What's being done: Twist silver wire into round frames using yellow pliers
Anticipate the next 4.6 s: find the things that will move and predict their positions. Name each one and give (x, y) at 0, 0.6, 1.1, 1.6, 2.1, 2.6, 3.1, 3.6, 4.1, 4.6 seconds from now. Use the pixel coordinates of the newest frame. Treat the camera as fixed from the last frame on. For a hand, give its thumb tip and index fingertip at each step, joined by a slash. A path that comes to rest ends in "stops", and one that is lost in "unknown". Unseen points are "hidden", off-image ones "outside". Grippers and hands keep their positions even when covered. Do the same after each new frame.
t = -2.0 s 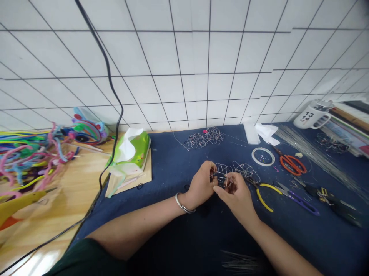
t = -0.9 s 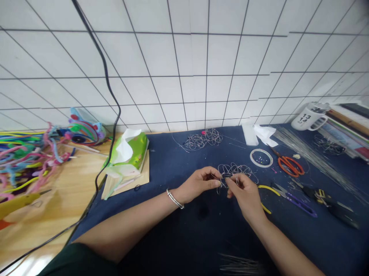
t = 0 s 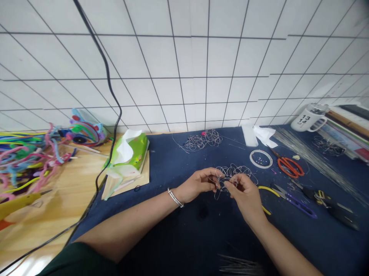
left hand: (218, 188)/(223, 176) (220, 189)/(222, 183) (218, 186)/(217, 181) (213, 176)/(216, 173) (217, 179)/(215, 169) (212, 180)/(216, 170) (215, 182)/(217, 175) (216, 178)/(218, 174) (215, 174)/(215, 172) (219, 182)/(219, 179)
right hand: (228, 182)/(232, 185) (231, 182)/(233, 183) (235, 182)/(235, 178) (233, 181)/(234, 180) (227, 185)/(226, 182) (225, 187)/(227, 183) (226, 188)/(227, 185) (228, 186)/(228, 178) (223, 187)/(231, 173) (229, 188)/(234, 170)

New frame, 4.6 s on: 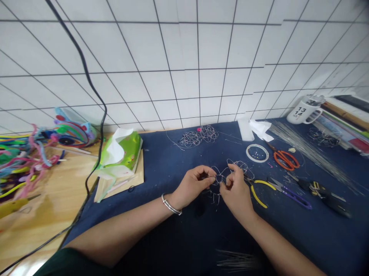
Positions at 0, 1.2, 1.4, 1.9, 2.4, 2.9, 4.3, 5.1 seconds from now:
right hand: (225, 184)/(230, 166) (225, 181)/(224, 173) (224, 180)/(224, 175) (228, 176)/(224, 175) (225, 178)/(225, 169) (227, 178)/(225, 167) (220, 187)/(220, 179) (224, 180)/(221, 178)

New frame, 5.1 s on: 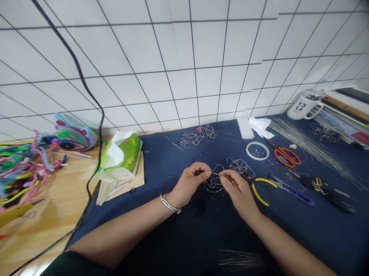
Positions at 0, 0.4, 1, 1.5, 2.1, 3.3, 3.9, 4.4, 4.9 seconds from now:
looped silver wire frame: (214, 181) (215, 183) (217, 185) (216, 185) (212, 188) (204, 194) (209, 195) (207, 184) (209, 176)
left hand: (211, 173)/(210, 174) (212, 175)/(211, 175) (214, 177)/(213, 178) (213, 177)/(213, 177) (210, 177)/(214, 174) (210, 173)/(210, 174) (211, 173)/(211, 174) (207, 168)/(207, 169) (202, 163)/(203, 164)
right hand: (224, 179)/(220, 177) (225, 176)/(220, 183) (228, 175)/(224, 181) (227, 176)/(223, 180) (225, 178)/(220, 172) (212, 191)/(210, 179) (219, 183)/(213, 188) (220, 182)/(216, 174) (247, 168)/(246, 160)

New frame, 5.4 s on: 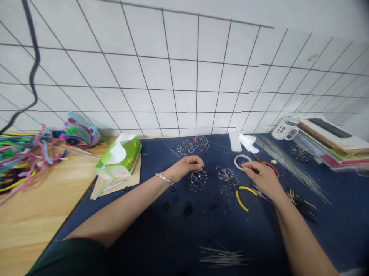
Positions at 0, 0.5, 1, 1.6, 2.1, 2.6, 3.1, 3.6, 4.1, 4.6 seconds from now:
looped silver wire frame: (198, 179) (205, 174) (204, 175) (205, 174) (206, 166) (210, 162) (216, 162) (219, 161) (219, 162) (218, 164)
looped silver wire frame: (225, 175) (225, 175) (225, 174) (226, 175) (227, 174) (227, 166) (227, 163) (224, 162) (223, 163) (221, 165)
left hand: (203, 166)/(204, 166) (213, 162)/(214, 162) (213, 162)/(214, 163) (213, 162)/(214, 163) (209, 154)/(208, 156) (209, 152)/(208, 154) (216, 151)/(215, 153) (220, 152)/(220, 154) (220, 154)/(222, 153) (218, 156)/(222, 156)
right hand: (246, 170)/(243, 168) (235, 163)/(233, 164) (223, 165)/(221, 166) (221, 167)/(221, 169) (222, 162)/(224, 166) (227, 154)/(228, 158) (228, 154)/(227, 156) (225, 156)/(222, 157) (227, 156)/(225, 161) (224, 159)/(222, 161)

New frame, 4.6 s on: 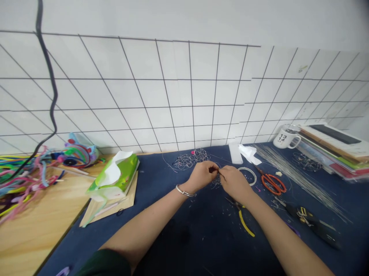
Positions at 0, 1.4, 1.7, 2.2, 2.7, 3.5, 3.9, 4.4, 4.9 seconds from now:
looped silver wire frame: (216, 181) (215, 181) (215, 182) (219, 185) (216, 184) (218, 185) (216, 185) (216, 187) (217, 189)
looped silver wire frame: (219, 182) (219, 182) (219, 183) (222, 185) (220, 184) (220, 187) (220, 187) (219, 189) (220, 191)
left hand: (215, 172)/(219, 172) (210, 172)/(215, 172) (211, 174)/(216, 174) (215, 175)/(220, 175) (216, 175)/(220, 176) (218, 176)/(223, 177) (220, 176)/(223, 175) (219, 175)/(224, 178) (219, 177)/(223, 181)
right hand: (222, 175)/(220, 177) (235, 236)/(234, 235) (236, 237)/(232, 239) (231, 197)/(228, 199) (229, 180)/(227, 182) (228, 180)/(226, 183) stops

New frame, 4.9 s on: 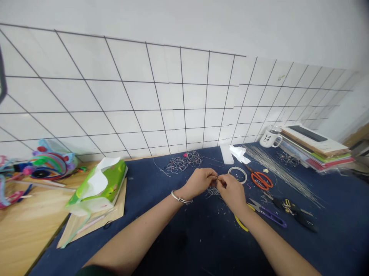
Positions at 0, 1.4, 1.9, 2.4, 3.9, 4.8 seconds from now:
looped silver wire frame: (212, 189) (215, 194) (215, 194) (215, 192) (226, 196) (226, 196)
looped silver wire frame: (216, 191) (220, 195) (220, 195) (220, 192) (231, 197) (231, 196)
left hand: (214, 177)/(218, 181) (219, 180)/(219, 180) (218, 181)/(219, 184) (216, 180)/(220, 181) (230, 188)/(227, 183) (229, 187)/(226, 184)
right hand: (221, 182)/(220, 184) (223, 186)/(225, 189) (222, 183)/(225, 187) (223, 182)/(224, 186) (238, 197)/(234, 196) (239, 198)/(236, 200)

